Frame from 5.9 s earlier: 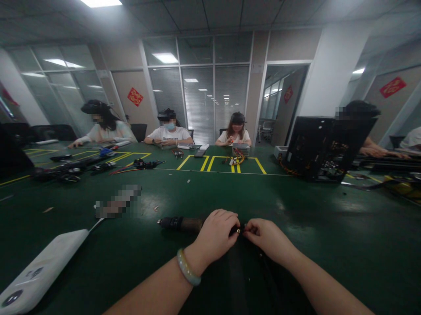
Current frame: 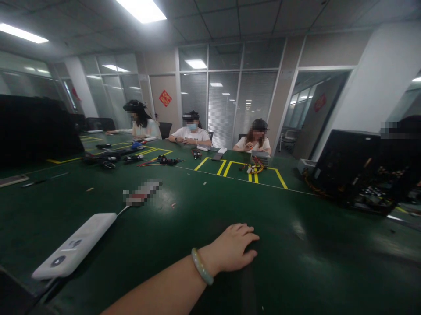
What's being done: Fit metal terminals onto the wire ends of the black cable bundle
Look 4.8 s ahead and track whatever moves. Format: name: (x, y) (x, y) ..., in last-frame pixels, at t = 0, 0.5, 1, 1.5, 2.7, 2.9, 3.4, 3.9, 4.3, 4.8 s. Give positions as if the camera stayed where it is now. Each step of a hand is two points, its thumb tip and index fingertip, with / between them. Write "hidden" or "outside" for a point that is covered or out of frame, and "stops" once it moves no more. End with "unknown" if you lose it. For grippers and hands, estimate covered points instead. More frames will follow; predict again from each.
black sleeved cable bundle: hidden hidden (281, 261) (211, 226) (211, 228) (210, 228) (204, 232) (207, 228) (208, 233) (210, 237)
left hand: (258, 256)/(262, 239) (258, 254)/(262, 236) (273, 275)/(277, 238) (254, 235)/(254, 224) (252, 249)/(252, 241) (254, 252)/(252, 236) (246, 251)/(248, 241) (247, 244)/(252, 234) (254, 251)/(255, 245) (249, 257)/(254, 250)

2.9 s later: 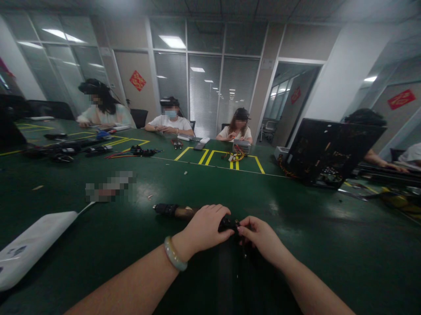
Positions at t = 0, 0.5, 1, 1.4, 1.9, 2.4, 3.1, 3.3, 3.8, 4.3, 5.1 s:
black sleeved cable bundle: (189, 214) (183, 219) (186, 215) (187, 219) stops
left hand: (231, 231)/(230, 217) (224, 232)/(226, 222) (226, 225)/(230, 215) (231, 230)/(232, 225) (227, 236)/(231, 229) (230, 228)/(231, 224) (231, 230)/(231, 229) stops
right hand: (239, 228)/(240, 229) (240, 234)/(240, 234) (237, 232)/(238, 236) (236, 237)/(237, 241) (239, 243)/(239, 247) (238, 234)/(238, 236) (237, 230)/(238, 233) (242, 231)/(242, 234) (241, 232)/(240, 234) stops

